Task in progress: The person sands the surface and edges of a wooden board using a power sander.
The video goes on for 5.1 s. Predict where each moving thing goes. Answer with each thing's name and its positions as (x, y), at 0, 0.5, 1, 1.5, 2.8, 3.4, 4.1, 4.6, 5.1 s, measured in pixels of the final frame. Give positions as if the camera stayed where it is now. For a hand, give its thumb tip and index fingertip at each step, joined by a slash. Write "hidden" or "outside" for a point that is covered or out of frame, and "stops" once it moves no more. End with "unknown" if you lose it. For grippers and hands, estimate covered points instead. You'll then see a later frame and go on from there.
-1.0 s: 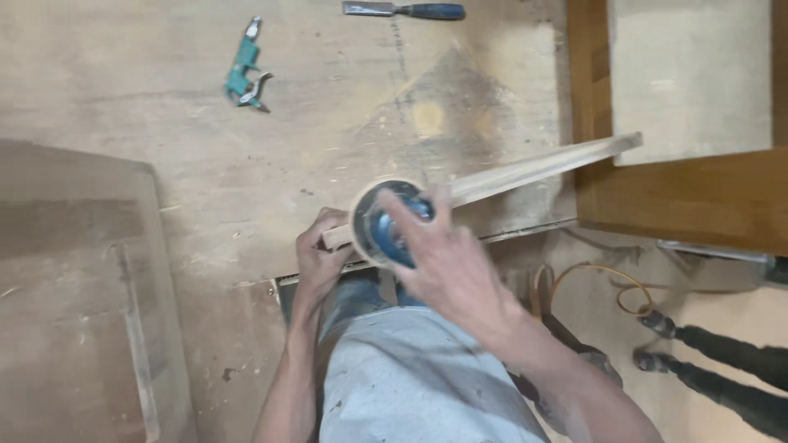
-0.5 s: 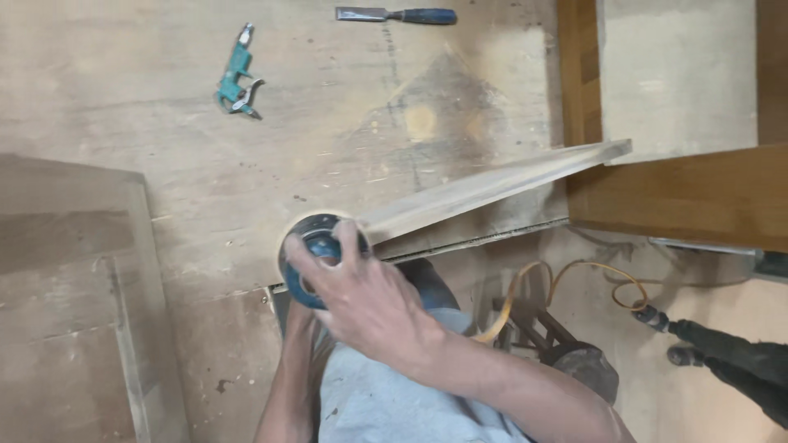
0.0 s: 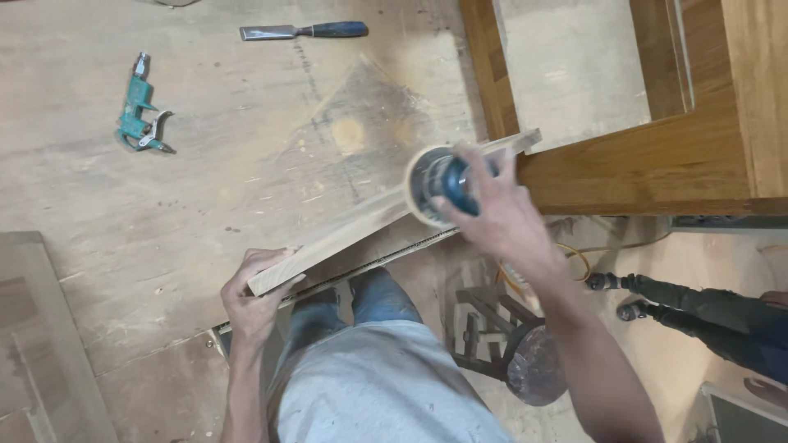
blue orbital power sander: (448, 186) (422, 207) (299, 264) (518, 159) (574, 138) (510, 169) (465, 155) stops
pale wooden board: (392, 208) (370, 221) (376, 220) (359, 227) (384, 210) (334, 253) (341, 252) (329, 253) (320, 240)
left hand: (305, 273)/(287, 256) (283, 299)/(261, 270) (265, 306)/(249, 286) (270, 296)/(250, 279) (223, 285)/(239, 281) (121, 352)/(163, 344) (109, 357)/(165, 331) (99, 332)/(157, 309) (79, 334)/(106, 280)
right hand: (436, 211)/(450, 156) (413, 232)/(422, 166) (307, 305)/(263, 264) (509, 166)/(533, 123) (565, 142)/(606, 93) (500, 182)/(519, 141) (486, 147)/(493, 126) (453, 179)/(442, 179) (365, 231)/(365, 191)

